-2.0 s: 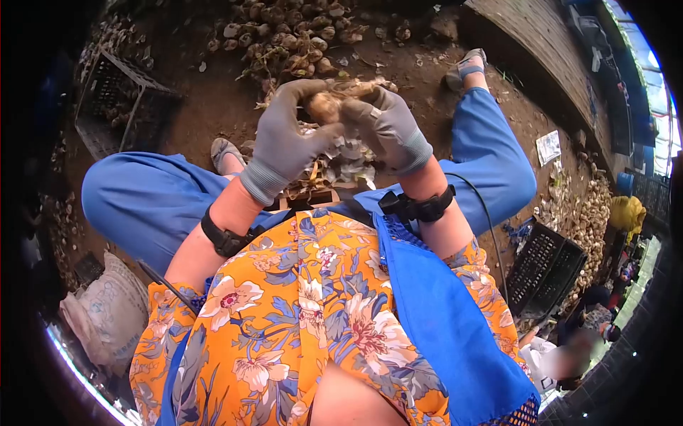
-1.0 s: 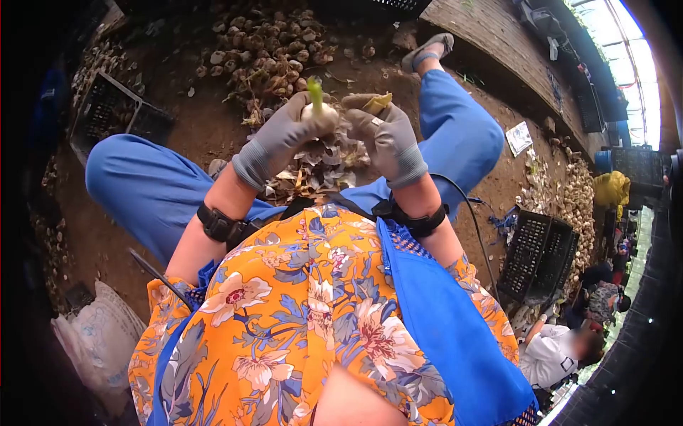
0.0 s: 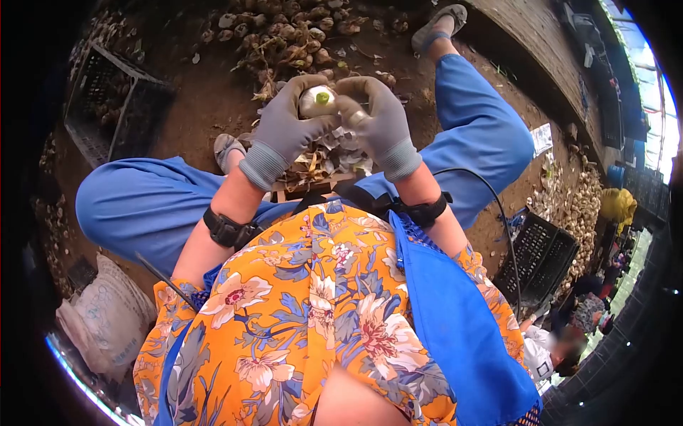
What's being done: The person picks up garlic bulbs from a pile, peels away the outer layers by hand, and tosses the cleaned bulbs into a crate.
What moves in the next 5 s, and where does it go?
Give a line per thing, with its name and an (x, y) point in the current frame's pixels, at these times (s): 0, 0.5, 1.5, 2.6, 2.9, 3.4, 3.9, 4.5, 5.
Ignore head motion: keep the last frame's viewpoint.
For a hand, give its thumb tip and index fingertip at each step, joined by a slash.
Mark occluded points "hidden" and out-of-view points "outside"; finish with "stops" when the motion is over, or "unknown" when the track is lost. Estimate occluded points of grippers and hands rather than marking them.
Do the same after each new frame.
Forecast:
garlic bulb: (318, 103) (296, 109) (303, 106) (287, 103) (287, 98) (306, 107) hidden hidden hidden
left hand: (335, 121)/(323, 85) (313, 123)/(302, 95) (315, 124)/(307, 85) (273, 95)/(285, 90) (276, 98)/(279, 85) (306, 110)/(290, 79) (284, 100)/(287, 93) (282, 105)/(288, 98) (280, 100)/(283, 94)
right hand: (341, 99)/(342, 94) (314, 103)/(315, 97) (323, 86)/(329, 76) (341, 89)/(346, 80) (326, 99)/(328, 94) (327, 80)/(297, 94) outside (338, 49)/(339, 37) (336, 62)/(342, 48)

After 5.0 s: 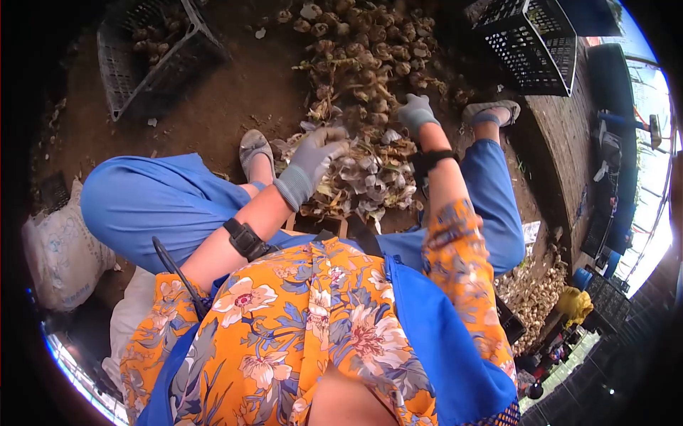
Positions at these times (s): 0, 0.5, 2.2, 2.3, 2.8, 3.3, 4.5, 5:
garlic bulb: hidden (369, 160) (367, 152) (346, 138) (359, 152) (364, 148) hidden hidden
left hand: (347, 144)/(346, 134) (362, 179)/(375, 144) (340, 145)/(349, 148) (324, 135)/(334, 134) (349, 152)/(354, 149) (345, 152)/(353, 144) (345, 143)/(350, 131) (345, 135)/(349, 128)
right hand: (397, 114)/(406, 100) (384, 153)/(375, 151) (414, 153)/(412, 146) (449, 157)/(445, 148) (374, 154)/(374, 147) (386, 149)/(389, 143) (515, 3)/outside (405, 62)/(395, 44)

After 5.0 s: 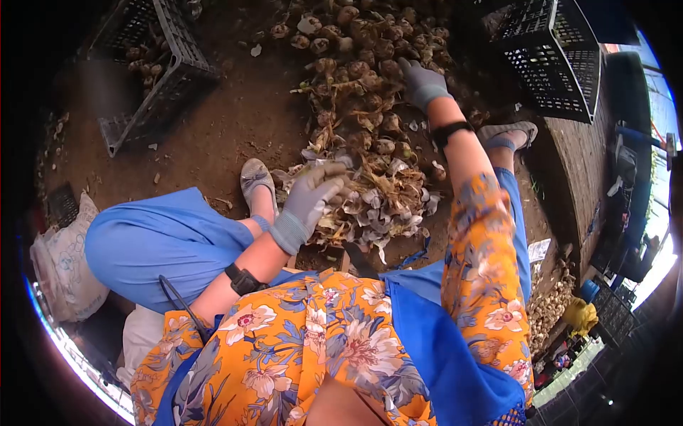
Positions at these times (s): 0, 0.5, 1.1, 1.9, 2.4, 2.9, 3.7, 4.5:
garlic bulb: hidden (365, 208) (357, 223) (355, 218) (350, 218) (351, 222) (351, 215) (357, 228)
left hand: (342, 183)/(348, 170) (365, 228)/(362, 187) (345, 226)/(369, 207) (345, 209)/(365, 211) (358, 230)/(353, 194) (357, 231)/(354, 199) (363, 230)/(351, 193) (348, 231)/(364, 208)
right hand: (414, 85)/(403, 63) (406, 205)/(403, 190) (389, 219)/(388, 200) (395, 197)/(405, 184) (375, 225)/(366, 214) (373, 229)/(365, 230) (374, 224)/(371, 214) (372, 231)/(378, 222)

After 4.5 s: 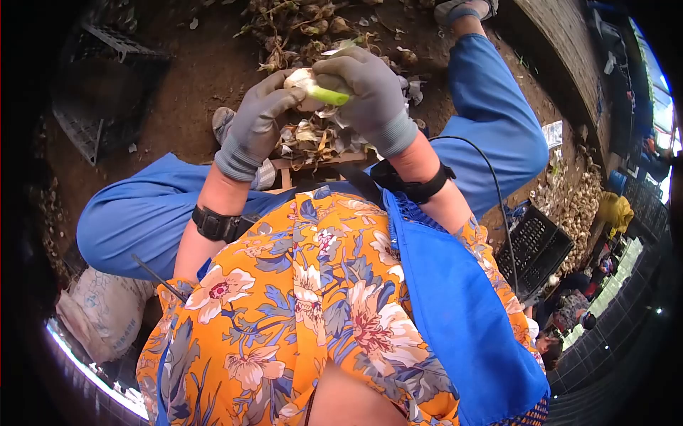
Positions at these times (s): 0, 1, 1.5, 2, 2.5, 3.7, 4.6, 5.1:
garlic bulb: (304, 87) (310, 71) (283, 54) (287, 67) hidden hidden hidden hidden
garlic bulb: hidden hidden hidden hidden hidden (288, 78) (290, 83) (295, 95)
left hand: (294, 92)/(311, 73) (280, 78)/(286, 65) (250, 72)/(263, 55) (256, 77)/(266, 67) (278, 80)/(279, 74) (302, 94)/(281, 62) (301, 93)/(282, 65) (280, 84)/(295, 77)
right hand: (319, 82)/(320, 69) (386, 65)/(393, 64) (335, 75)/(326, 75) (348, 47)/(341, 47) outside (317, 61)/(306, 69) (310, 71)/(300, 71) (310, 86)/(301, 76)

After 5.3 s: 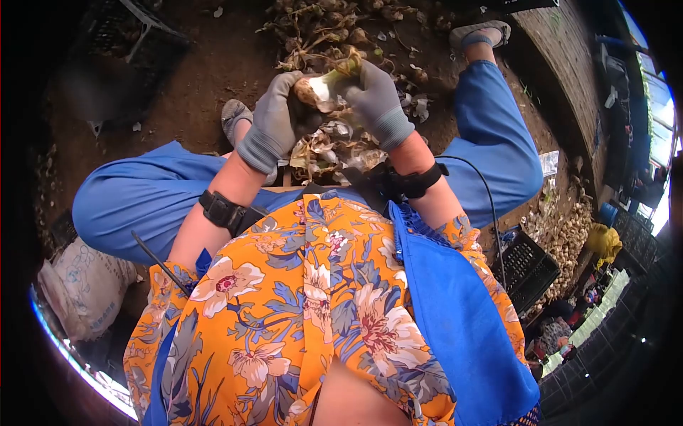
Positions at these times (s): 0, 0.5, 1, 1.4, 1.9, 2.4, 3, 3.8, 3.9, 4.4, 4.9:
garlic bulb: (314, 92) (321, 85) (318, 90) (322, 75) (308, 84) (334, 89) hidden hidden hidden hidden hidden
garlic bulb: hidden hidden hidden hidden hidden hidden hidden (314, 73) (314, 72) (311, 84) (321, 86)
left hand: (290, 74)/(317, 81) (322, 95)/(323, 79) (317, 104)/(324, 74) (304, 85)/(312, 69) (285, 75)/(294, 71) (314, 81)/(314, 61) (311, 81)/(309, 70) (329, 86)/(315, 57) (319, 72)/(322, 56) (327, 89)/(314, 64) (307, 78)/(305, 77)
right hand: (345, 85)/(340, 74) (356, 79)/(346, 64) (337, 87)/(330, 73) (344, 78)/(348, 73) (371, 71)/(351, 72) (366, 59)/(336, 69) (369, 61)/(374, 53) (345, 68)/(334, 61) (345, 72)/(339, 69) (340, 77)/(337, 69) (367, 71)/(366, 62)

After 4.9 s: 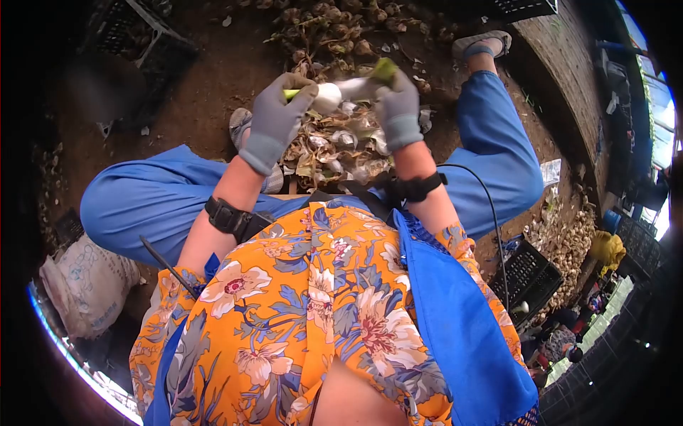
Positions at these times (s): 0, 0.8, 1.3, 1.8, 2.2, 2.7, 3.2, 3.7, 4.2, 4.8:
garlic bulb: (327, 98) (328, 83) outside hidden hidden hidden hidden hidden hidden hidden
garlic bulb: hidden hidden hidden (397, 68) (329, 85) (328, 93) (321, 100) (334, 96) (341, 96) (457, 9)
left hand: (314, 90)/(311, 89) (306, 95)/(311, 80) (321, 101)/(323, 78) (338, 101)/(324, 72) (332, 103)/(318, 71) (321, 93)/(323, 79) (329, 91)/(312, 83) (319, 99)/(321, 88) (318, 97)/(325, 83) (317, 88)/(314, 74)
right hand: (371, 83)/(370, 74) (370, 99)/(370, 92) (495, 19)/(474, 6) (397, 74)/(392, 66) (352, 78)/(346, 72) (348, 91)/(343, 85) (352, 93)/(353, 84) (375, 90)/(382, 78) (369, 103)/(373, 97) (423, 31)/(439, 26)

